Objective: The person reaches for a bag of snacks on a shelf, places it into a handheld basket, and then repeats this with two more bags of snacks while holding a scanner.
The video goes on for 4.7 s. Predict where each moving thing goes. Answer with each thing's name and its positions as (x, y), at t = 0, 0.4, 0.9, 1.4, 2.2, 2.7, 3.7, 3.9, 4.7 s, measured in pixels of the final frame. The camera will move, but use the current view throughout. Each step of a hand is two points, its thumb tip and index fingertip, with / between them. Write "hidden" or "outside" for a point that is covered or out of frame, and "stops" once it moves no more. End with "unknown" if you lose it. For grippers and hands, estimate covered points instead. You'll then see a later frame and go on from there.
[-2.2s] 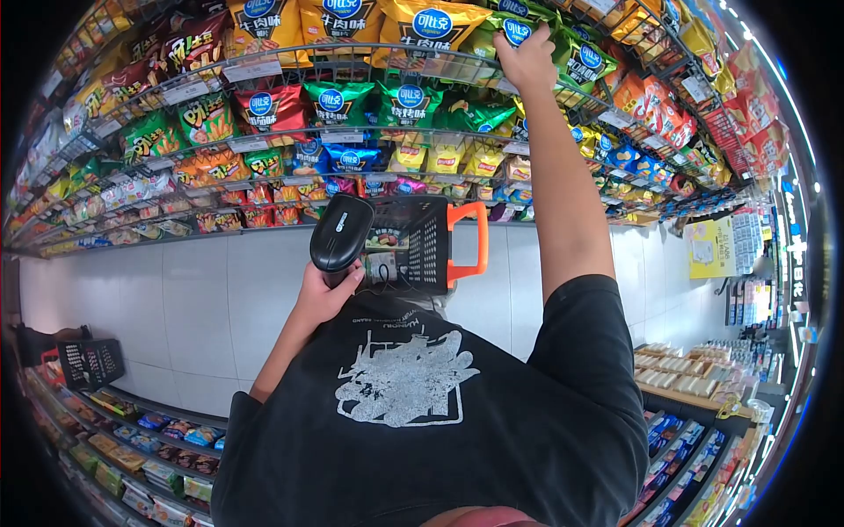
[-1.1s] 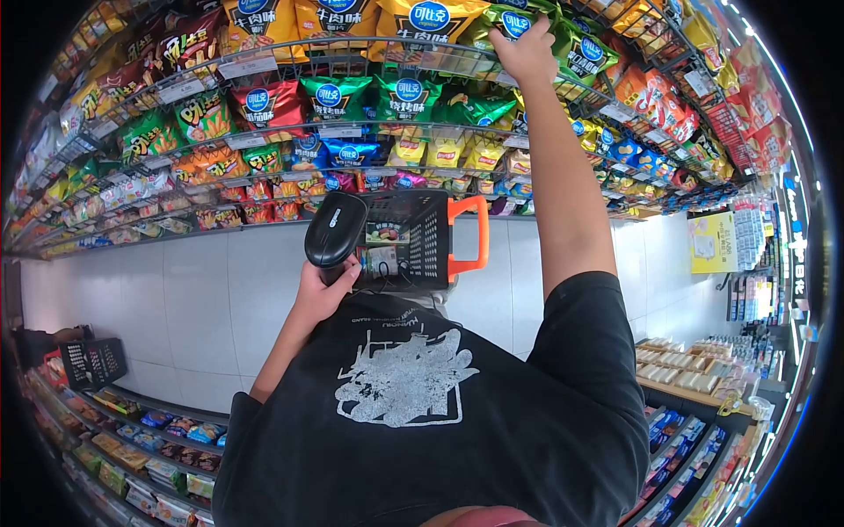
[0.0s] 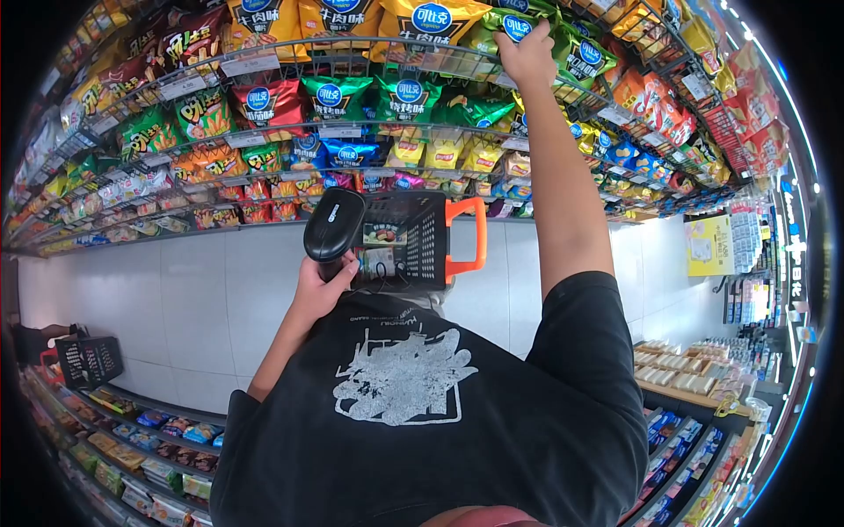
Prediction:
black handheld barcode scanner: (334, 227) (330, 225) (321, 227) (311, 235) (336, 248) (316, 242) (369, 244) (359, 244) (394, 230)
left hand: (354, 264)/(351, 256) (351, 263)/(348, 257) (343, 266)/(340, 260) (330, 278)/(327, 268) (347, 294)/(345, 278) (338, 282)/(334, 276) (375, 287)/(369, 280) (371, 286)/(366, 281) (406, 272)/(398, 265)
right hand: (496, 36)/(547, 25) (495, 37)/(548, 23) (487, 35)/(547, 21) (488, 36)/(536, 19) (385, 35)/outside (387, 48)/(397, 4) (435, 150)/(435, 122) (431, 150)/(433, 127) (428, 143)/(433, 131)

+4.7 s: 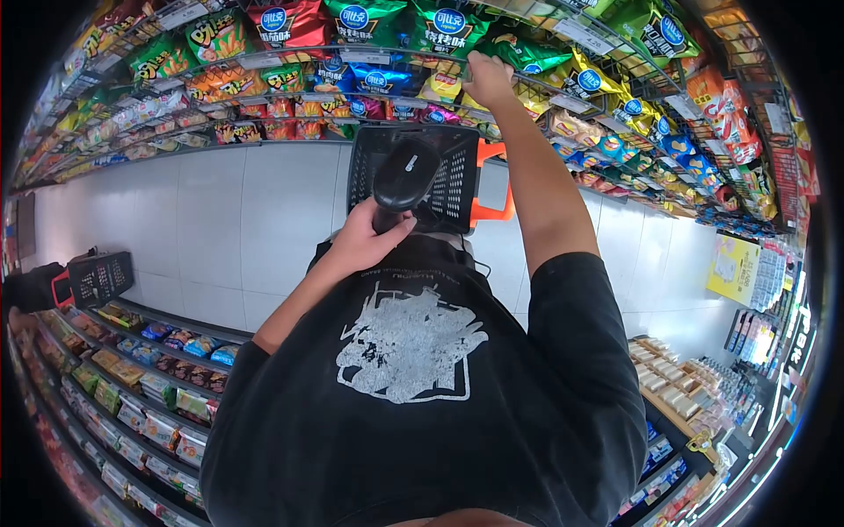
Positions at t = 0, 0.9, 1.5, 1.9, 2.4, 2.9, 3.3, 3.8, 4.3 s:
black handheld barcode scanner: (405, 177) (341, 181) (355, 180) (379, 189) (371, 193) stops
left hand: (410, 226)/(403, 216) (349, 230)/(343, 221) (357, 229)/(356, 217) (375, 237)/(374, 223) (371, 240)/(369, 228) (369, 238)/(364, 229) stops
right hand: (466, 82)/(473, 69) (462, 79)/(467, 61) (477, 101)/(486, 75) (471, 100)/(484, 71) (473, 104)/(484, 72) (472, 104)/(483, 73) (471, 104)/(481, 77) (471, 112)/(479, 78) (478, 140)/(492, 109)

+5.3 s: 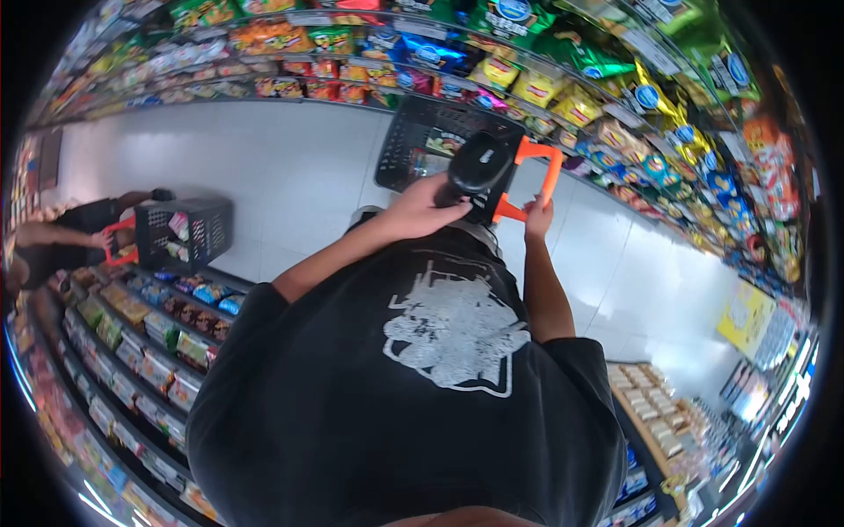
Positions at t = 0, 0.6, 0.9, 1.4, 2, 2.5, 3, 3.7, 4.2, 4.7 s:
black handheld barcode scanner: (479, 163) (571, 224) (595, 237) (614, 251) (616, 240) (618, 234) (623, 238) (604, 230) (549, 205) (504, 189)
black shopping basket with orange handle: (439, 153) (479, 162) (510, 172) (558, 187) (560, 179) (562, 176) (564, 178) (557, 174) (536, 168) (519, 164)
left hand: (468, 207)/(468, 193) (550, 255)/(560, 231) (578, 264)/(586, 246) (601, 278)/(608, 261) (606, 267)/(610, 253) (607, 263)/(612, 246) (614, 266)/(617, 248) (595, 256)/(598, 242) (539, 237)/(545, 214) (496, 221)/(501, 204)
right hand: (542, 192)/(534, 197) (540, 188)/(538, 193) (559, 190)/(557, 196) (595, 206)/(592, 209) (594, 200)/(589, 206) (600, 204)/(596, 208) (595, 201)/(590, 205) (596, 200)/(593, 207) (596, 201)/(594, 208) (591, 199)/(588, 204)

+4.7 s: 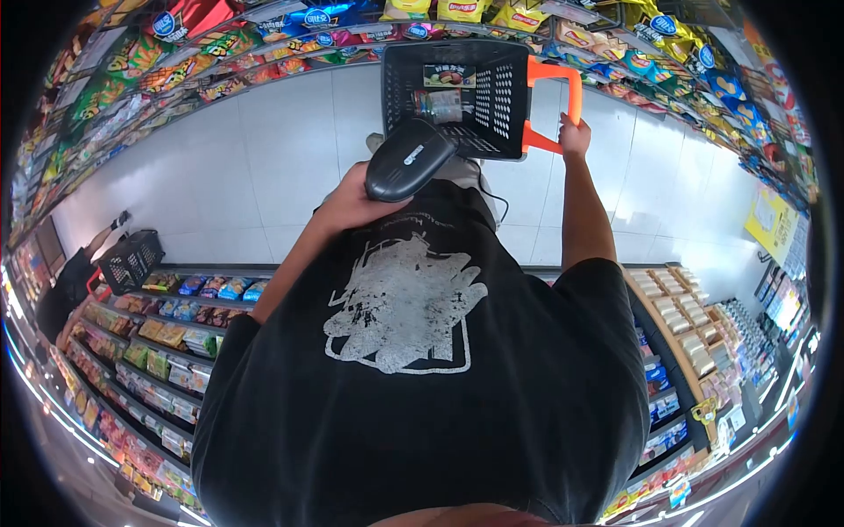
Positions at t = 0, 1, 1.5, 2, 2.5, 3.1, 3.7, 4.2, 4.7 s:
black handheld barcode scanner: (409, 161) (326, 187) (349, 198) (464, 209) (539, 228) (555, 219) (514, 201) (473, 204) (473, 211)
black shopping basket with orange handle: (455, 100) (393, 104) (387, 107) (435, 107) (505, 114) (532, 116) (526, 108) (518, 108) (528, 116)
left hand: (407, 201)/(409, 180) (338, 222)/(335, 206) (363, 232)/(358, 216) (472, 247)/(471, 228) (544, 256)/(540, 239) (547, 252)/(552, 229) (504, 234)/(512, 214) (479, 234)/(473, 218) (488, 241)/(485, 228)
right hand: (563, 115)/(561, 121) (506, 108)/(506, 115) (491, 101)/(493, 107) (526, 109)/(527, 117) (586, 117)/(583, 124) (615, 129)/(612, 134) (614, 128)/(611, 138) (613, 128)/(611, 136) (621, 136)/(619, 142)

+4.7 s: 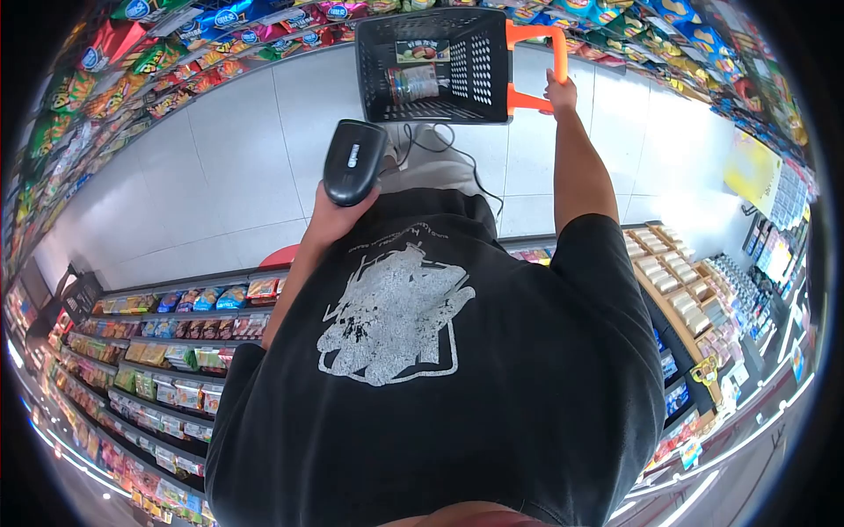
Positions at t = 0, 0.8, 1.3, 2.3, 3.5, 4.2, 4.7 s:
black handheld barcode scanner: (353, 162) (480, 118) (535, 119) (534, 142) (527, 138) (518, 136) (537, 135)
black shopping basket with orange handle: (433, 67) (448, 59) (498, 60) (519, 73) (497, 69) stops
left hand: (376, 192)/(372, 179) (490, 150)/(482, 139) (533, 149)/(533, 129) (529, 174)/(533, 152) (534, 170)/(527, 158) (525, 168)/(522, 153) (540, 168)/(540, 151)
right hand: (547, 71)/(548, 80) (532, 69)/(535, 78) (578, 77)/(579, 86) (605, 93)/(604, 99) (609, 43)/(617, 37) outside outside

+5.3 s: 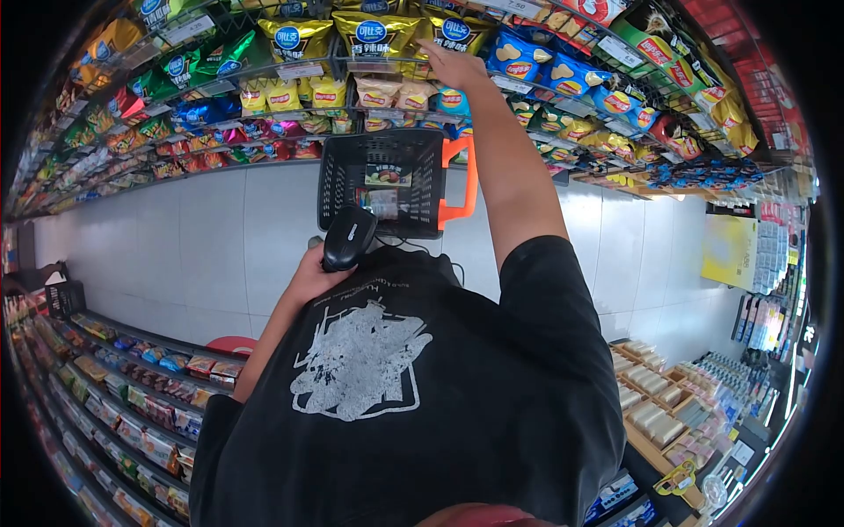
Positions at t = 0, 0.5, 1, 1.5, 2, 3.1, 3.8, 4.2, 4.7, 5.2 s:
black handheld barcode scanner: (350, 238) (350, 241) (350, 246) (343, 250) (340, 253) (339, 255) (325, 257) (330, 254) (333, 248) (325, 243)
left hand: (354, 270)/(353, 254) (356, 269)/(354, 260) (357, 273)/(354, 264) (352, 280)/(349, 268) (350, 283)/(347, 267) (347, 288)/(345, 274) (337, 288)/(333, 273) (340, 286)/(337, 270) (342, 281)/(340, 265) (335, 276)/(332, 260)
right hand: (428, 56)/(421, 36) (430, 53)/(441, 27) (429, 55)/(422, 43) (429, 57)/(426, 49) (426, 70)/(424, 54) (372, 77)/(364, 54) (362, 87)/(367, 61) (359, 86)/(364, 62) (353, 64)/(365, 64) (363, 63)/(367, 63)

